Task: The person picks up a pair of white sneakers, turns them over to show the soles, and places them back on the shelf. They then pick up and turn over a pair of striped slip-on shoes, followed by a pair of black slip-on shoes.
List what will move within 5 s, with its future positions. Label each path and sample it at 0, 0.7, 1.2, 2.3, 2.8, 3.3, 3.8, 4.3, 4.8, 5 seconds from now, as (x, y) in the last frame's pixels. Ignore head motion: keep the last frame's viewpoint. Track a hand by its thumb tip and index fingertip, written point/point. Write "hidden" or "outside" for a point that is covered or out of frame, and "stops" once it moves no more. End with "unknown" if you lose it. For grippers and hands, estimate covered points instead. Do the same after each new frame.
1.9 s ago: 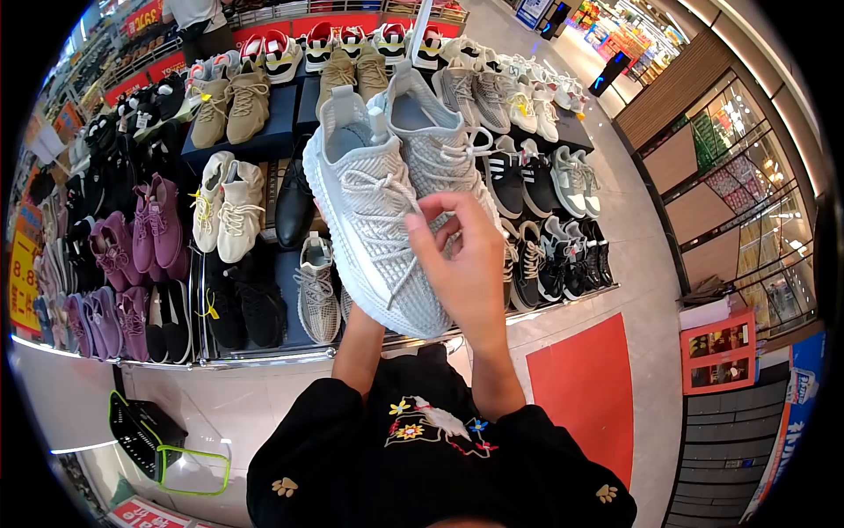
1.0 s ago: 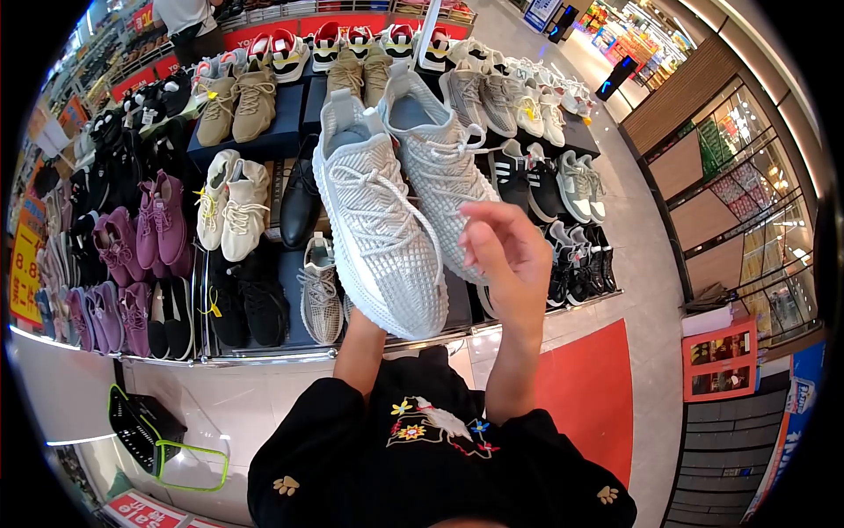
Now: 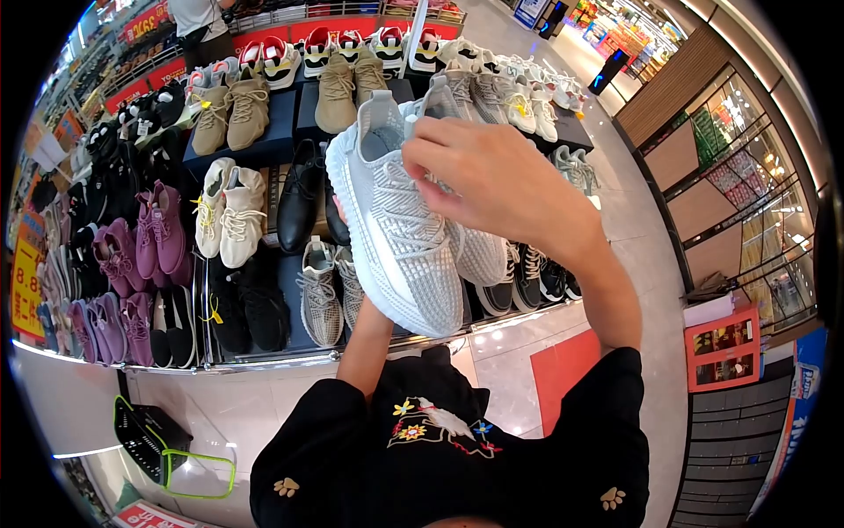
right hand: (428, 178)/(433, 167) (420, 169)/(388, 153) (422, 166)/(423, 151) (474, 217)/(477, 213) (469, 309)/(462, 311) (463, 312)/(455, 317) (462, 313)/(457, 318) (450, 321)/(446, 324) (448, 323)/(445, 325) (439, 307)/(436, 303)

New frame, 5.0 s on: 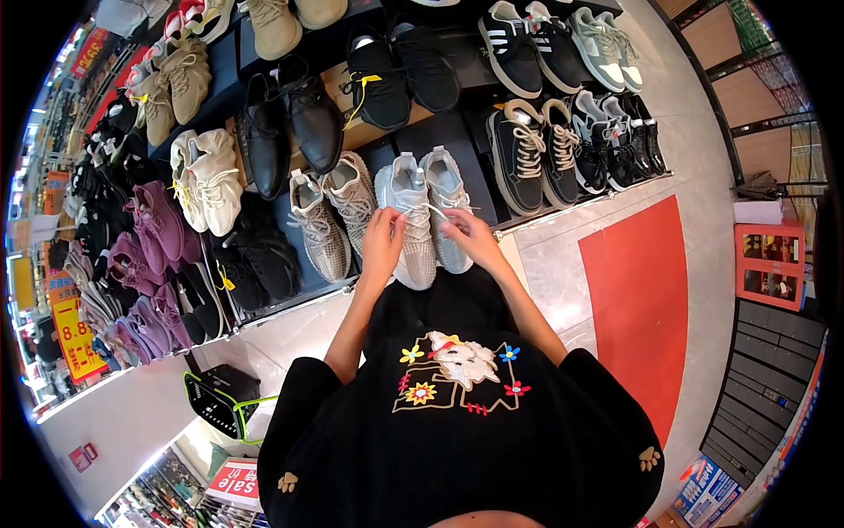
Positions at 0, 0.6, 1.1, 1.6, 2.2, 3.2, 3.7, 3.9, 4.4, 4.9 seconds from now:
left hand: (404, 219)/(397, 219) (394, 226)/(396, 222) (413, 207)/(414, 202) (413, 214)/(410, 209) (412, 221)/(411, 215) (401, 216)/(397, 212) stops
right hand: (447, 222)/(444, 215) (434, 220)/(433, 229) (425, 202)/(425, 195) (428, 218)/(422, 205) (426, 215)/(422, 206) (427, 212)/(428, 203) (433, 208)/(439, 202) (436, 212)/(442, 205) (440, 221)/(443, 217) (433, 216)/(434, 209)

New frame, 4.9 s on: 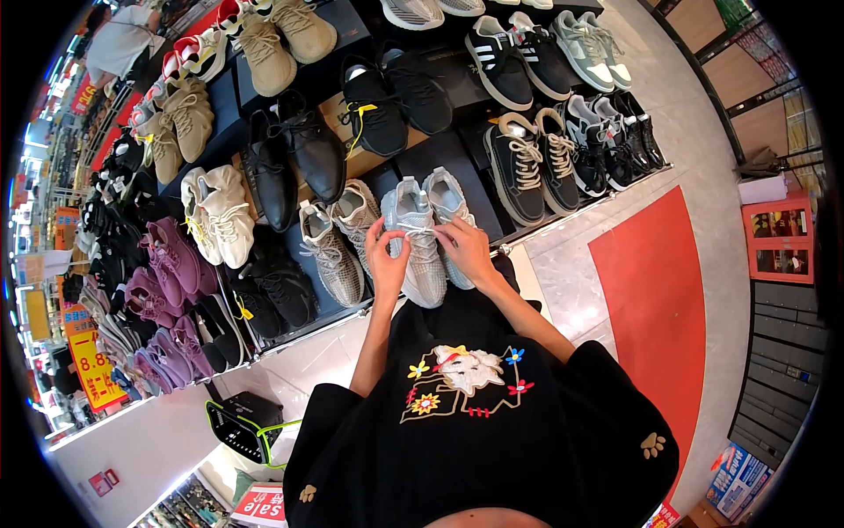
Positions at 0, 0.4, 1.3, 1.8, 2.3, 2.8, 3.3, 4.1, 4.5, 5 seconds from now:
white knit sneaker: (415, 243) (416, 242) (414, 243) (414, 243) (410, 232) (404, 218) (428, 224) (427, 176) (428, 173) (428, 210)
white knit sneaker: (451, 216) (451, 216) (451, 216) (451, 216) (445, 215) (444, 213) (468, 209) (524, 141) (526, 148) (505, 189)
left hand: (408, 239)/(403, 236) (407, 238)/(403, 233) (371, 239)/(368, 233) (396, 293)/(401, 298) (410, 278)/(410, 276) (391, 257)/(394, 268) (418, 264)/(427, 267) (413, 202)/(400, 197) (430, 192)/(417, 171) (410, 167)/(402, 155)
right hand: (439, 236)/(439, 229) (446, 236)/(450, 233) (459, 222)/(466, 205) (482, 276)/(485, 279) (474, 264)/(470, 263) (476, 241)/(472, 247) (509, 240)/(501, 250) (505, 177)/(510, 163) (494, 173)/(494, 151) (473, 149)/(472, 140)

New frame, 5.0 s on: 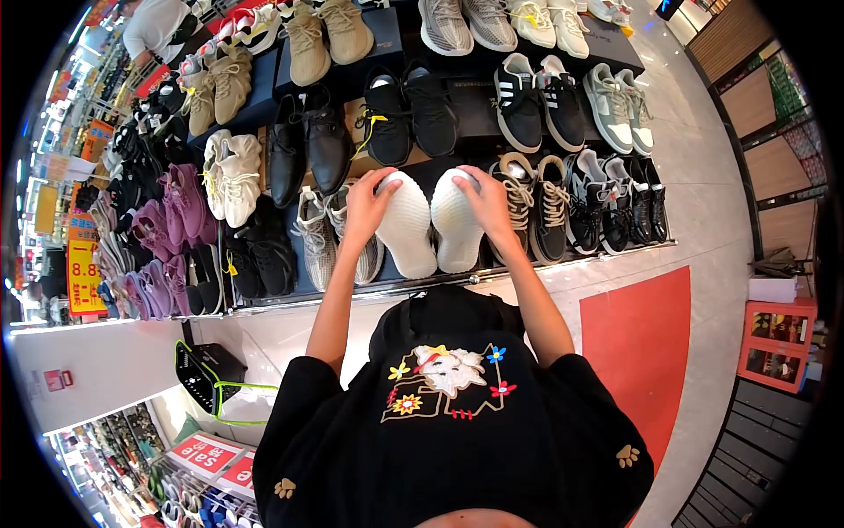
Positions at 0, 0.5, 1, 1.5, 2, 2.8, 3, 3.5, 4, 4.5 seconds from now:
white knit sneaker: (405, 224) (397, 219) (396, 219) (392, 219) (393, 221) (402, 223) (405, 230) (403, 249) stops
white knit sneaker: (458, 222) (460, 216) (462, 207) (459, 207) (460, 209) (453, 216) (456, 224) (454, 242) stops
left hand: (395, 181)/(392, 169) (388, 202)/(361, 183) (398, 247)/(376, 227) (417, 269)/(403, 247) (401, 265)/(382, 250) (409, 259)/(390, 241) (410, 269)/(390, 250) (413, 290)/(392, 271) stops
right hand: (456, 179)/(460, 170) (459, 201)/(488, 172) (459, 262)/(467, 236) (459, 260)/(463, 246) (469, 249)/(481, 235) (456, 253)/(473, 234) (458, 264)/(475, 244) (459, 283)/(476, 262) stops

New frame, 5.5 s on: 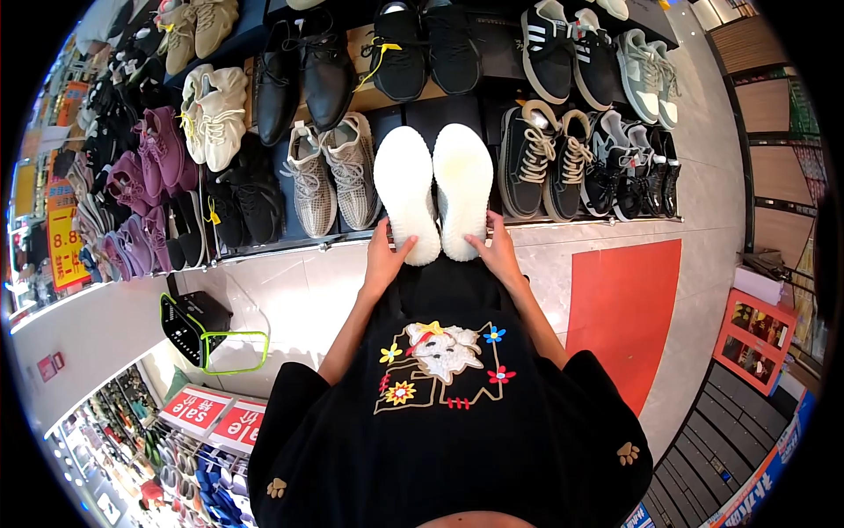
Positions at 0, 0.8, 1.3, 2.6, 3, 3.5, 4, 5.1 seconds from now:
left hand: (415, 238)/(392, 218) (406, 234)/(394, 219) (404, 240)/(387, 219) (412, 266)/(404, 240) (411, 265)/(404, 241) (409, 264)/(403, 241) (406, 261)/(401, 239) (396, 211)/(395, 209)
right hand: (467, 236)/(486, 212) (467, 235)/(485, 211) (470, 220)/(486, 198) (470, 237)/(472, 218) (478, 217)/(478, 210) (477, 210)/(480, 208) (476, 213)/(479, 211) (465, 183)/(466, 185)

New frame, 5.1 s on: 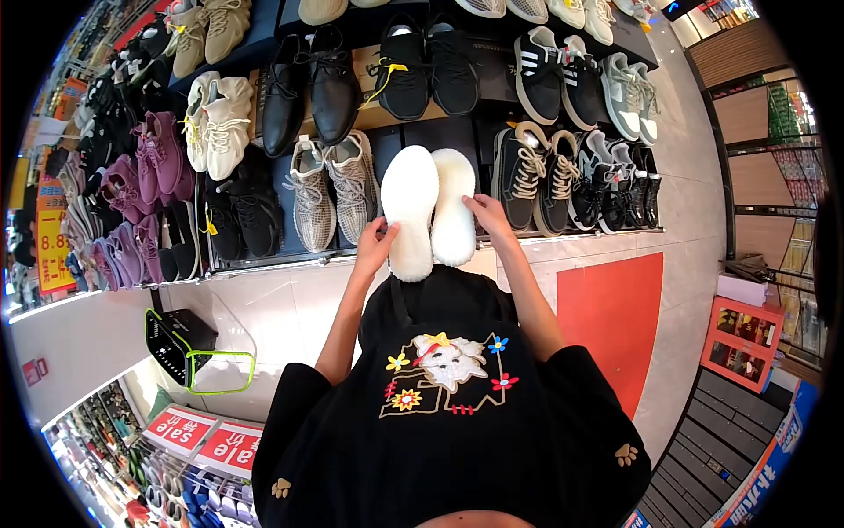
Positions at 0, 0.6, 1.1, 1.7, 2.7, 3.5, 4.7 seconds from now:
white knit sneaker: (410, 211) (403, 195) (409, 221) (405, 220) (412, 188) stops
white knit sneaker: (454, 207) (467, 183) (457, 222) (455, 226) (456, 184) stops
left hand: (397, 226)/(394, 225) (382, 214)/(381, 191) (386, 226)/(377, 211) (387, 238)/(385, 229) (393, 204)/(399, 198) (415, 241)/(400, 226) (349, 400)/(353, 398)
right hand: (464, 199)/(463, 201) (484, 214)/(489, 190) (473, 231)/(467, 215) (474, 234)/(474, 224) (478, 184)/(471, 172) (481, 203)/(478, 187) (293, 332)/(290, 321)

